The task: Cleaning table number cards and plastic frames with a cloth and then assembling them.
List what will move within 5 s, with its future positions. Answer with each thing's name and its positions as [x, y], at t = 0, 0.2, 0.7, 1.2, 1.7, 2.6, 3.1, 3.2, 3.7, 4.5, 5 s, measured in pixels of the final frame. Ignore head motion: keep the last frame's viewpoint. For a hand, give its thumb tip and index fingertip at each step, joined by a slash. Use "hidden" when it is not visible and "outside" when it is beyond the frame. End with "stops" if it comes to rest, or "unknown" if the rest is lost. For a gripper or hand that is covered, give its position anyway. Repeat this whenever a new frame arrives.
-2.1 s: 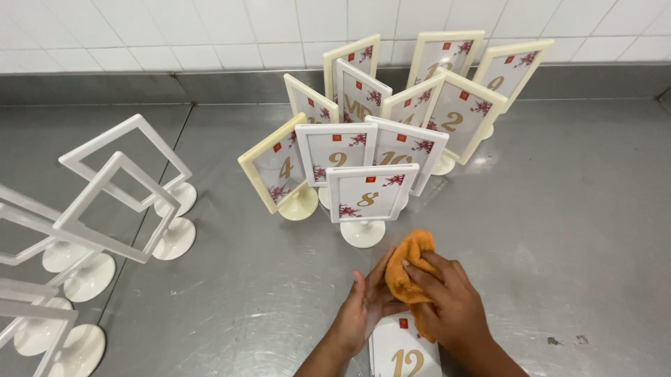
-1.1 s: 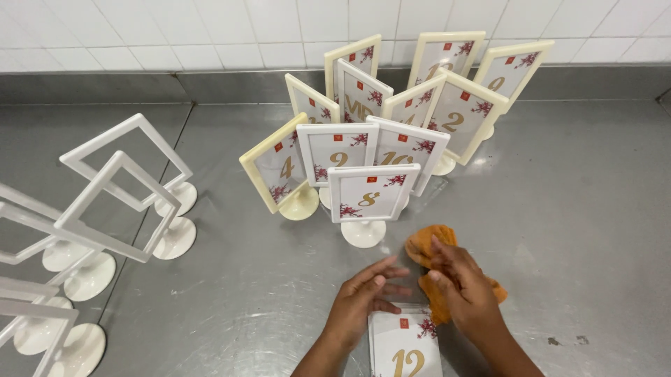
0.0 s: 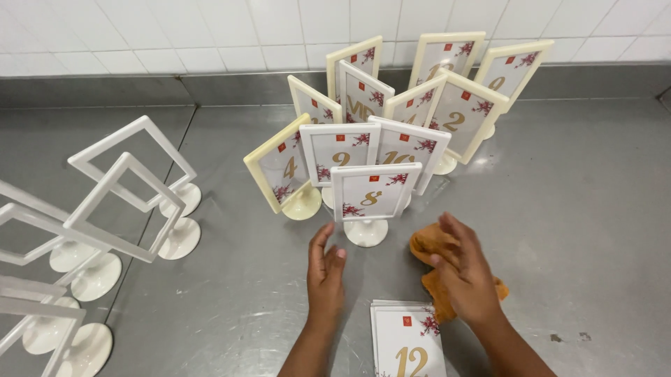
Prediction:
white frame with number 8 card: [372, 196] [372, 196] [372, 235] [388, 261] [385, 251] [366, 224] [375, 236] [376, 237] [381, 241] [387, 245] [388, 244]
clear plastic sheet: hidden hidden hidden hidden hidden [499, 220] [505, 211] [507, 207] [483, 207] [468, 211] [450, 219]
left hand: [343, 251]/[333, 225] [357, 249]/[325, 214] [343, 248]/[348, 242] [348, 263]/[349, 259] [346, 257]/[345, 255] [329, 247]/[331, 243] [335, 258]/[340, 251] [336, 259]/[340, 251] [339, 259]/[342, 253] [345, 260]/[348, 255] [348, 262]/[351, 257]
right hand: [439, 253]/[448, 215] [409, 238]/[420, 193] [400, 255]/[406, 222] [409, 260]/[407, 257] [442, 251]/[438, 220] [507, 225]/[520, 219] [521, 218]/[535, 214] [524, 214]/[540, 211] [527, 206]/[546, 203] [489, 213]/[511, 198] [481, 216]/[481, 204]

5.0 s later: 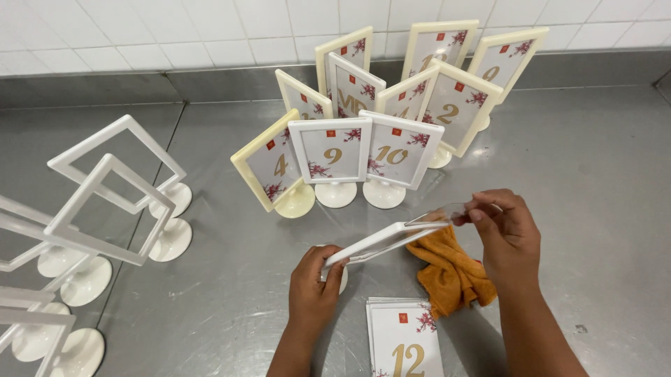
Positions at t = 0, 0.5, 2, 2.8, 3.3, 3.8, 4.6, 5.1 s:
orange cloth: [451, 271] [451, 271] [451, 271] [451, 271] [451, 271] [451, 271] [489, 293] [488, 298]
white frame with number 8 card: [383, 242] [386, 246] [379, 245] [385, 235] [351, 195] [326, 190] stops
empty white plastic frame: [112, 210] [112, 210] [112, 210] [112, 210] [112, 210] [112, 210] [112, 210] [115, 224]
left hand: [342, 261]/[345, 255] [350, 263]/[351, 258] [352, 257]/[355, 248] [351, 252]/[345, 247] [339, 246]/[314, 218] [325, 240]/[293, 213] [178, 290]/[140, 285] [145, 270]/[130, 260]
right hand: [477, 211]/[477, 199] [479, 212]/[481, 204] [396, 247]/[386, 244] [415, 247]/[408, 234] [380, 243]/[391, 200] [358, 236]/[367, 192] [482, 309]/[477, 279] [480, 309]/[476, 278]

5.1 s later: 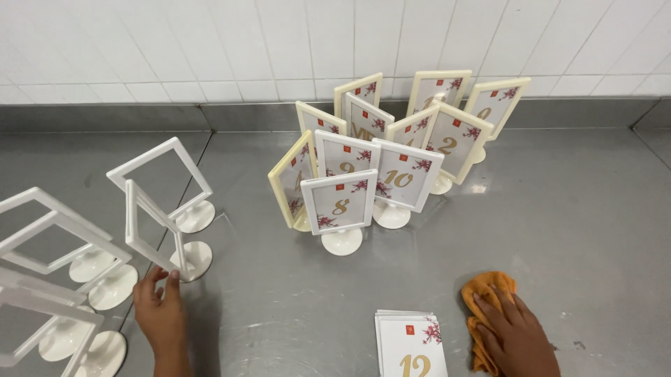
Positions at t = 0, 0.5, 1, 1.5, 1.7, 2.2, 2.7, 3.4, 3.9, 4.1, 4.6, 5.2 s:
orange cloth: [486, 309] [487, 308] [502, 317] [502, 317] [502, 317] [490, 302] [455, 306] [403, 318] [396, 322] [401, 318] [403, 307] [398, 309]
empty white plastic frame: [154, 229] [166, 240] [372, 266] [375, 261] [371, 264] [355, 261] [354, 258] [364, 264] [358, 258] [359, 259] stops
left hand: [174, 274]/[160, 265] [186, 284]/[182, 273] [330, 296]/[347, 282] [334, 272]/[385, 251] [322, 269]/[385, 250] [314, 278]/[372, 245] [326, 273]/[367, 240] [333, 277]/[372, 245] [333, 275]/[362, 237] [334, 276]/[367, 241] [337, 279]/[373, 246] [338, 279]/[368, 242]
right hand: [480, 325]/[475, 295] [478, 322]/[474, 294] [436, 325]/[438, 278] [416, 308]/[420, 272] [410, 316]/[415, 273] [455, 305]/[461, 275] [464, 320]/[449, 288] [414, 333]/[394, 305] [401, 336]/[380, 319] [406, 335]/[391, 305] [408, 323]/[389, 308] [402, 325]/[381, 301]

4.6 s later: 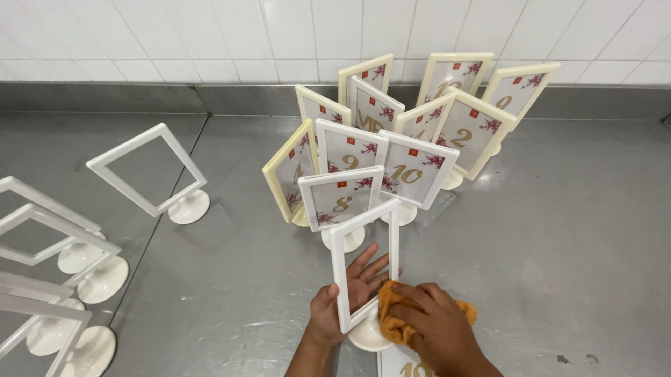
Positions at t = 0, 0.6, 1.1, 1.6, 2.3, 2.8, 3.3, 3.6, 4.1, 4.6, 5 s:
orange cloth: [406, 313] [400, 317] [397, 323] [385, 331] [416, 297] [405, 296] [403, 300] [424, 254] [371, 256] [364, 261] [376, 256]
empty white plastic frame: [366, 265] [364, 264] [367, 264] [364, 264] [375, 273] [359, 268] [356, 270] [363, 273] [368, 273] [373, 277] [375, 274]
left hand: [335, 285]/[375, 247] [336, 284]/[370, 242] [341, 289]/[367, 240] [336, 284]/[370, 243] [334, 282]/[388, 255] [318, 278]/[377, 249] [316, 279]/[376, 251] [325, 284]/[380, 250] [332, 292]/[381, 268] [338, 288]/[383, 269] [336, 279]/[381, 262]
right hand: [409, 326]/[390, 311] [403, 330]/[382, 303] [411, 339]/[385, 326] [393, 349]/[371, 326] [427, 308]/[413, 289] [407, 312]/[396, 288] [410, 318]/[396, 287] [429, 273]/[422, 233] [373, 283]/[373, 241] [365, 293]/[365, 247] [375, 286]/[376, 239]

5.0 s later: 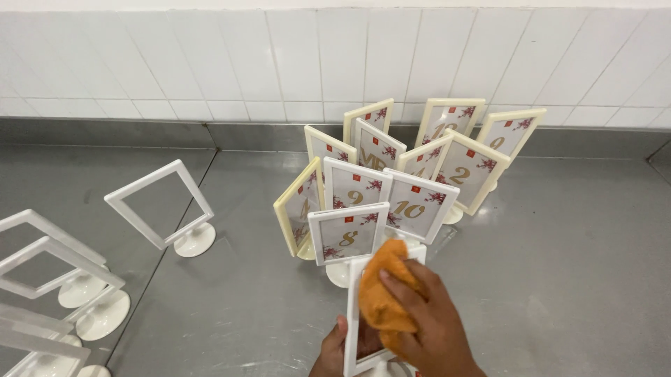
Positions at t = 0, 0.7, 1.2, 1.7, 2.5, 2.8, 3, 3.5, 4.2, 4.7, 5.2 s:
orange cloth: [389, 291] [368, 292] [367, 315] [381, 351] [400, 338] [412, 340] [419, 341] [473, 308] [486, 321] [486, 321] [470, 308]
empty white plastic frame: [384, 310] [385, 314] [388, 317] [372, 304] [359, 297] [368, 299] [362, 295] [360, 293] [396, 283] [371, 298] [359, 293]
left hand: [346, 314]/[390, 297] [350, 310]/[380, 288] [347, 317]/[379, 293] [333, 310]/[375, 278] [322, 307]/[367, 273] [333, 306]/[373, 275] [327, 308]/[371, 272] [335, 317]/[368, 269] [331, 315]/[364, 276] [328, 307]/[387, 281] [315, 311]/[377, 277]
right hand: [387, 322]/[387, 274] [371, 320]/[363, 281] [372, 316]/[368, 295] [381, 364]/[373, 348] [392, 345]/[388, 342] unknown

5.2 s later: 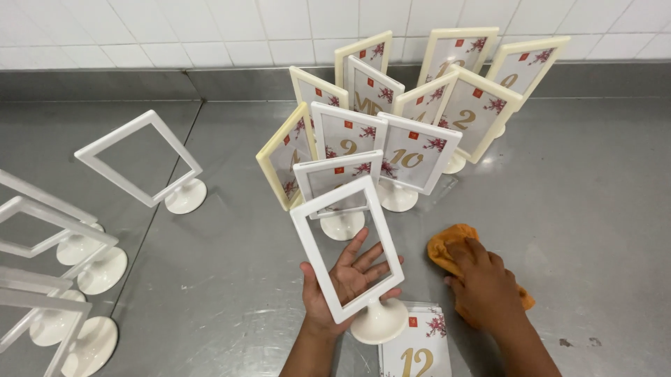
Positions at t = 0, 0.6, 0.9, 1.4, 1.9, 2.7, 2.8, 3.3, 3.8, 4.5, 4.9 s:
orange cloth: [463, 260] [388, 330] [394, 322] [407, 315] [391, 315] [404, 300] [403, 298] [422, 280] [426, 285] [420, 284] [405, 293]
empty white plastic frame: [348, 248] [355, 253] [349, 253] [356, 255] [356, 255] [348, 250] [347, 250] [380, 267] [379, 267] [376, 267] [353, 254]
left hand: [302, 267]/[367, 231] [320, 275]/[370, 234] [312, 275]/[364, 231] [318, 278]/[371, 235] [317, 274]/[370, 236] [307, 272]/[362, 230] [307, 270]/[363, 230] [334, 279]/[392, 246] [331, 278]/[389, 242] [328, 271]/[387, 244] [311, 268]/[372, 235]
right hand: [451, 278]/[452, 247] [404, 335]/[375, 328] [410, 327]/[386, 311] [421, 315]/[398, 293] [398, 325]/[379, 306] [418, 309]/[391, 291] [420, 305]/[392, 289] [431, 295]/[418, 268] [425, 295]/[421, 273] [423, 295]/[417, 272] [413, 300]/[400, 281]

